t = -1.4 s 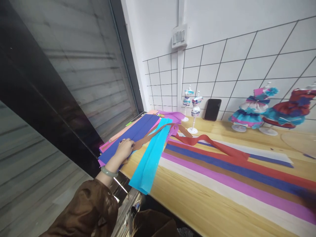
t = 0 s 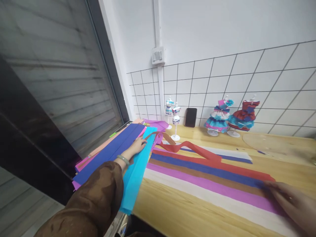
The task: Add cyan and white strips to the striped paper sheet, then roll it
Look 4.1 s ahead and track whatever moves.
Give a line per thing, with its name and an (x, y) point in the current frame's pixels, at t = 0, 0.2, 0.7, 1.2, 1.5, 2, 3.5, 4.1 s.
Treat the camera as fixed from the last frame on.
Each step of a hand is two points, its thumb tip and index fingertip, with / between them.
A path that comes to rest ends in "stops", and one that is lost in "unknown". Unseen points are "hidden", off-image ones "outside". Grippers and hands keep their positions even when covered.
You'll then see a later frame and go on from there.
long brown paper strip: (155, 133) (155, 132) (145, 118) (166, 110) (196, 149) (204, 138) (202, 149) (202, 149)
bent brown paper strip: hidden hidden hidden hidden hidden hidden (137, 148) (130, 150)
left hand: (145, 145)/(147, 143) (148, 142)/(150, 139) (140, 123)/(139, 118) (162, 119)/(167, 112) (188, 152)/(204, 157) (184, 141)/(196, 136) (142, 140)/(140, 141) (138, 164)/(132, 165)
right hand: (268, 192)/(261, 188) (269, 190)/(262, 187) (268, 188)/(260, 185) (238, 172)/(237, 156) (194, 171)/(194, 123) (216, 153)/(210, 154) (206, 169)/(200, 167) (143, 185)/(143, 178)

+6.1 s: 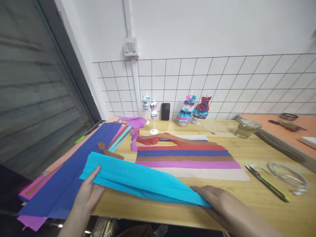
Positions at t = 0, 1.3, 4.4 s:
cyan crepe paper sheet: (141, 180) (169, 163) (164, 177)
left hand: (101, 167)/(104, 158) (147, 175)/(150, 166) (136, 198)/(129, 200)
right hand: (204, 203)/(187, 191) (213, 173)/(209, 157) (254, 210)/(255, 216)

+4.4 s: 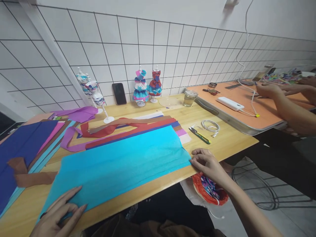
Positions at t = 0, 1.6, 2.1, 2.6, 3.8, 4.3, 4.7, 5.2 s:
cyan crepe paper sheet: (123, 166) (138, 163) (137, 162) (132, 166) (126, 156) (125, 161) (127, 160) (124, 149)
multicolored striped paper sheet: (136, 133) (136, 133) (136, 133) (136, 133) (131, 128) (125, 129) (127, 127) (125, 122)
left hand: (85, 208)/(78, 213) (60, 227)/(52, 229) (70, 218)/(70, 210) (59, 217)/(66, 211) (72, 195)/(74, 193) (90, 144)/(92, 140) (98, 141)/(93, 145) (92, 130)/(90, 131)
right hand: (192, 161)/(193, 165) (195, 167)/(194, 165) unknown

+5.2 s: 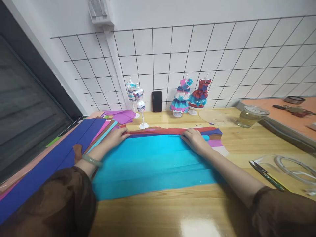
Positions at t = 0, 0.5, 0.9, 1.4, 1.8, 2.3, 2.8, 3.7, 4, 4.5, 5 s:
left hand: (130, 135)/(129, 134) (122, 193)/(127, 178) (113, 196)/(126, 194) (148, 202)/(149, 187) (172, 185)/(171, 191) (173, 182)/(169, 187) (171, 183)/(169, 181) stops
right hand: (182, 137)/(181, 137) (208, 185)/(198, 175) (222, 190)/(211, 182) (230, 187)/(220, 182) (227, 181)/(220, 179) (228, 179)/(221, 170) (227, 177)/(222, 167) (228, 178)/(225, 167) (228, 178)/(225, 167) (228, 178)/(225, 168) (225, 183)/(212, 174)

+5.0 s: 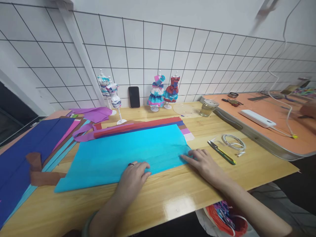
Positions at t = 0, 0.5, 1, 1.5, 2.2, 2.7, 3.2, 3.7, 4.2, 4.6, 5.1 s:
cyan crepe paper sheet: (131, 152) (131, 152) (132, 154) (129, 154) (130, 154) (131, 155) (136, 156) stops
left hand: (149, 173)/(150, 170) (148, 173)/(153, 166) (146, 175)/(158, 172) (147, 178)/(156, 174) (146, 177)/(158, 172) (130, 183)/(133, 179) (74, 197)/(73, 204) (65, 200)/(58, 213) (66, 201)/(54, 213) (65, 201)/(56, 207) (56, 205)/(52, 201)
right hand: (191, 161)/(183, 156) (197, 166)/(183, 158) (199, 166)/(188, 157) (162, 192)/(157, 171) (169, 185)/(167, 166) (157, 192)/(156, 171) (157, 194)/(157, 172) stops

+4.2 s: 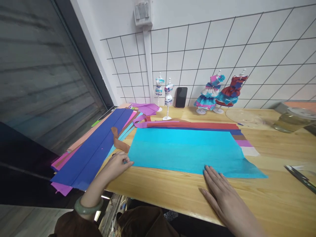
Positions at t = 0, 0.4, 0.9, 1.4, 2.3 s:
left hand: (133, 161)/(127, 166) (132, 161)/(127, 163) (127, 161)/(124, 158) (129, 162)/(130, 155) (173, 190)/(171, 168)

